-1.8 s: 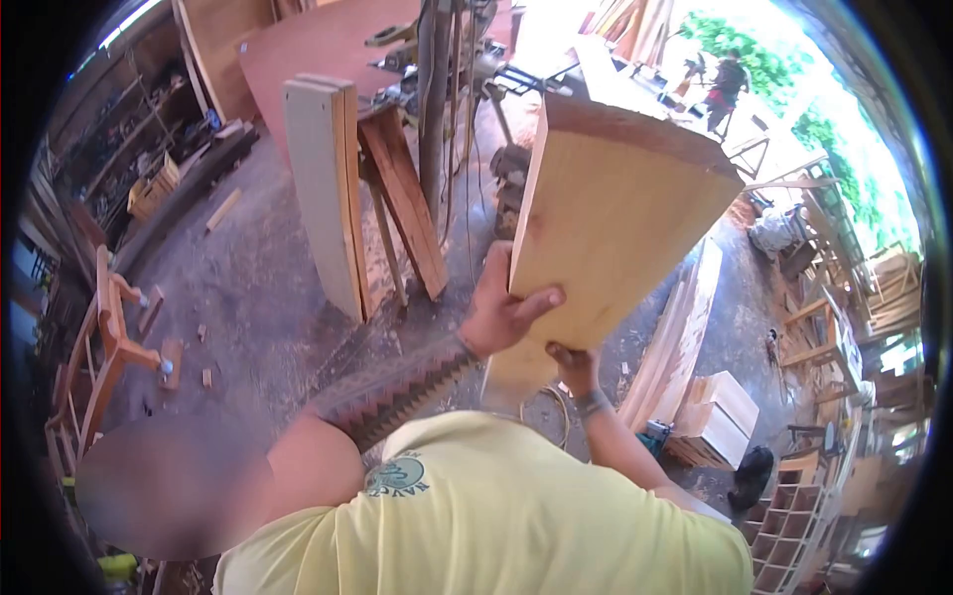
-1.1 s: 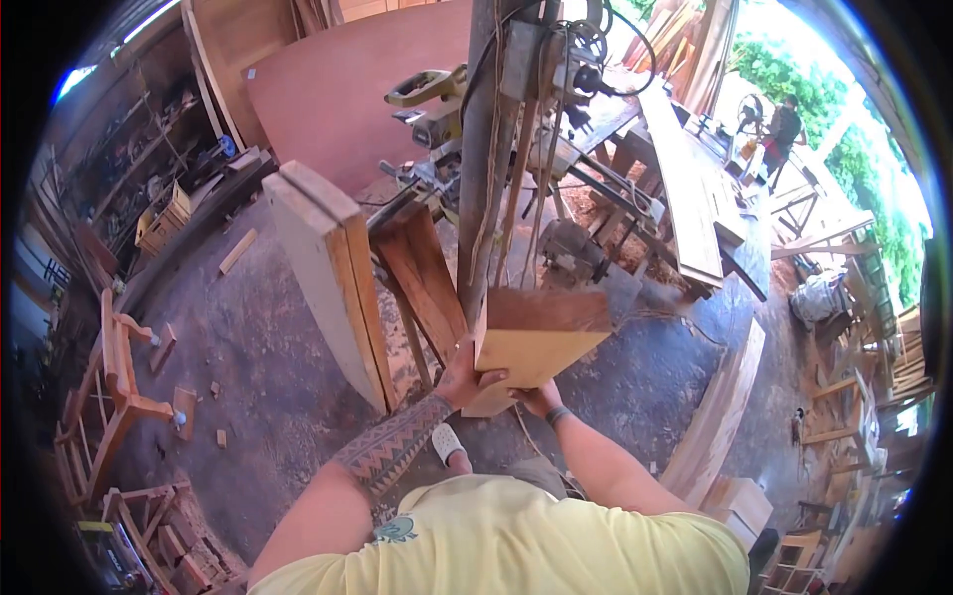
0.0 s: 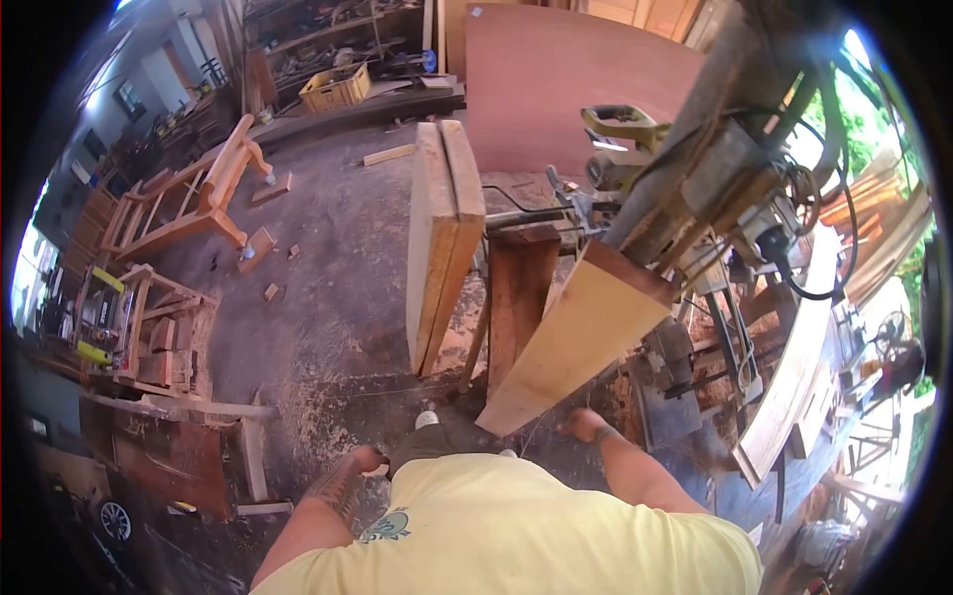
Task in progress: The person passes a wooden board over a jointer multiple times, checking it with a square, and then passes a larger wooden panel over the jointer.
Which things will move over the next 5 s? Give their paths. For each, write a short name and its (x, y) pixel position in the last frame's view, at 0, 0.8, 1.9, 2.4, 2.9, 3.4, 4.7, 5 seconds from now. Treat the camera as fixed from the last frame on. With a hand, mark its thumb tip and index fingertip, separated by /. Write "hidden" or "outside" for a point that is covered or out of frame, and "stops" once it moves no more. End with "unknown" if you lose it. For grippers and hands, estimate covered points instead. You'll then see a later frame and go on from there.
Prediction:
large varnished wooden panel with slots: (427, 245) (445, 234) (322, 385) (339, 476) (354, 472) (336, 405) (337, 464) (329, 459)
left hand: (391, 469)/(383, 459) (436, 239)/(432, 197) (169, 369)/(185, 339) (217, 492)/(262, 489) (209, 514)/(238, 516) (195, 473)/(189, 458) (220, 535)/(225, 537) (218, 533)/(223, 534)
right hand: (566, 430)/(558, 425) (450, 452)/(463, 447) (370, 424)/(370, 429) (344, 511)/(366, 502) (342, 509)/(346, 505) (240, 511)/(228, 457) unknown

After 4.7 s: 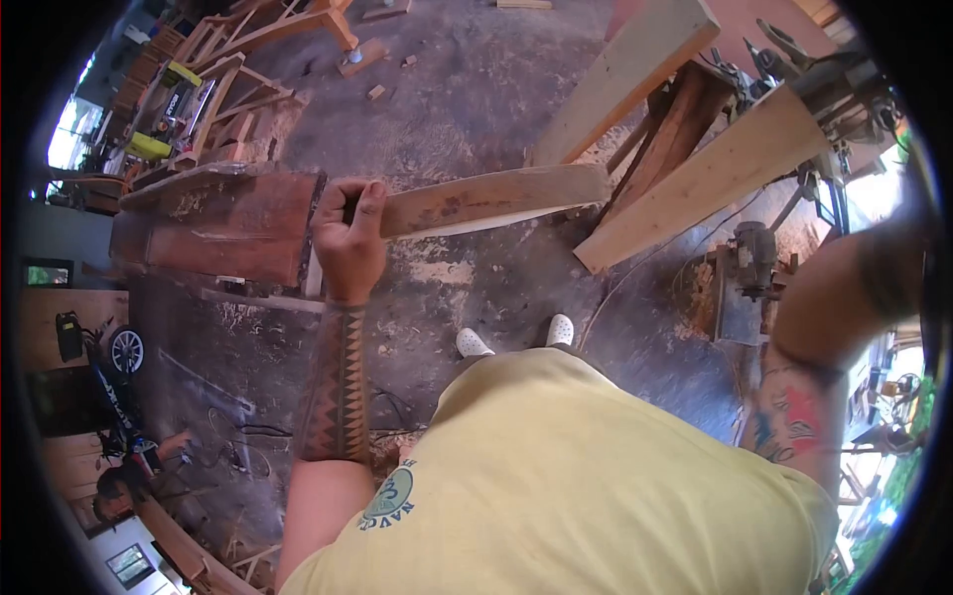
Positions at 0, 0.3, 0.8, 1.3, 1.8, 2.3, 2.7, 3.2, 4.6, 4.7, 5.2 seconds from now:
large varnished wooden panel with slots: (484, 208) (486, 201) (484, 194) (481, 186) (476, 193) (466, 246) (465, 249) (460, 237) (589, 209) (590, 212) (540, 196)
left hand: (375, 183)/(377, 195) (371, 182)/(370, 194) (365, 172)/(369, 183) (364, 166)/(368, 177) (370, 181)/(372, 193) (399, 288)/(402, 291) (402, 303)/(404, 300) (452, 311)/(449, 292) (517, 222)/(530, 223) (525, 225)/(533, 228) (471, 201)/(481, 199)

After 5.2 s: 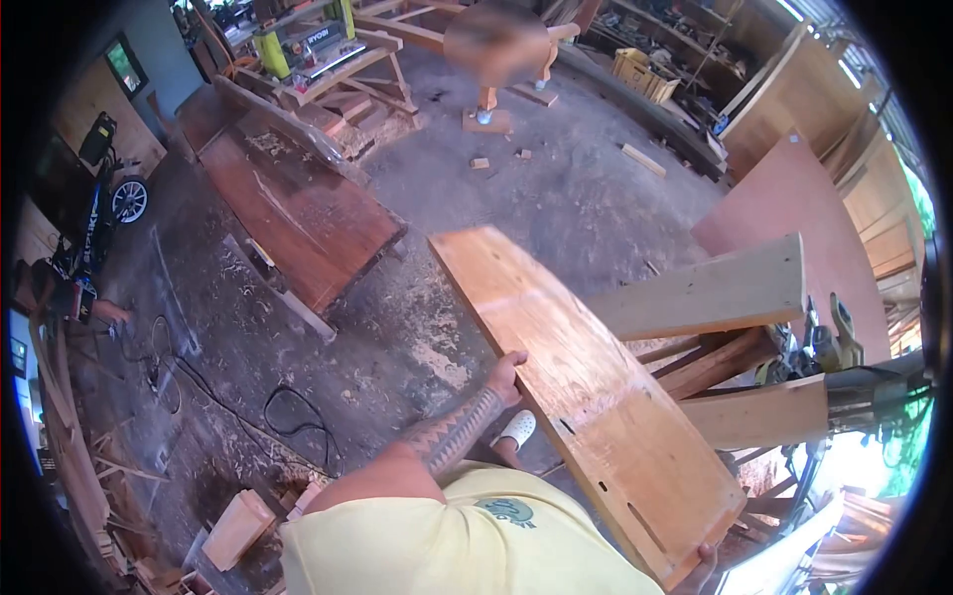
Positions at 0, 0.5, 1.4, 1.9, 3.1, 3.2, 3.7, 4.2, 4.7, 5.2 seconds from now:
large varnished wooden panel with slots: (584, 387) (446, 324) (384, 255) (328, 222) (273, 178) (271, 177) (278, 174) (286, 178) (293, 191) (290, 181)
left hand: (524, 353)/(531, 354) (398, 353)/(413, 333) (350, 268)/(312, 249) (317, 201)/(291, 189) (279, 165)/(259, 154) stops
right hand: (706, 537)/(702, 524) (650, 481)/(640, 474) (557, 355)/(549, 357) (492, 323)/(496, 330) (296, 224)/(304, 201) stops

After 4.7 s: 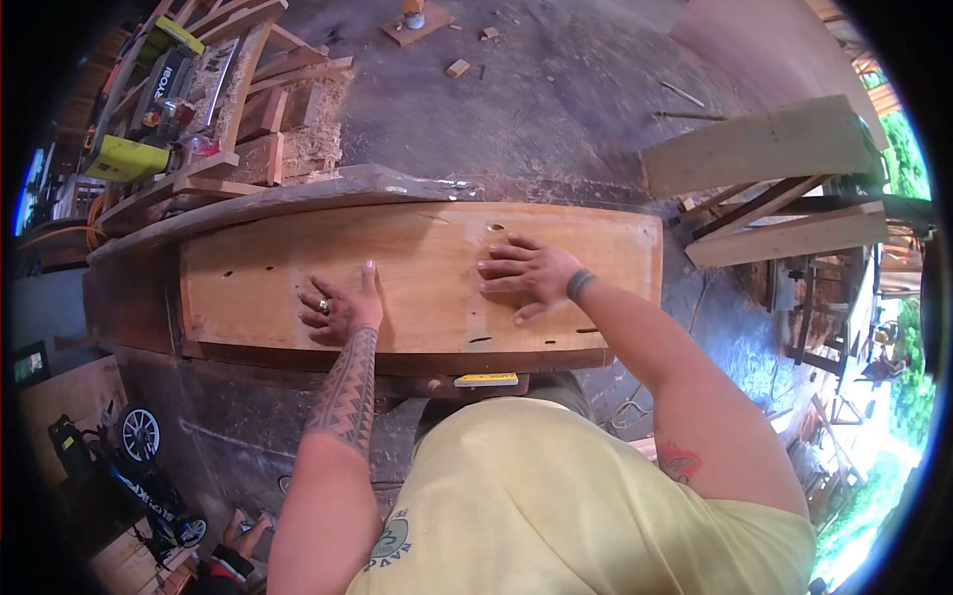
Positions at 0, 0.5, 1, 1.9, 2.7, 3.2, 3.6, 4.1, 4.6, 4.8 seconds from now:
large varnished wooden panel with slots: (424, 280) (428, 278) (411, 286) (371, 284) (394, 288) (424, 293) (430, 320) (436, 344) (394, 376) (352, 370)

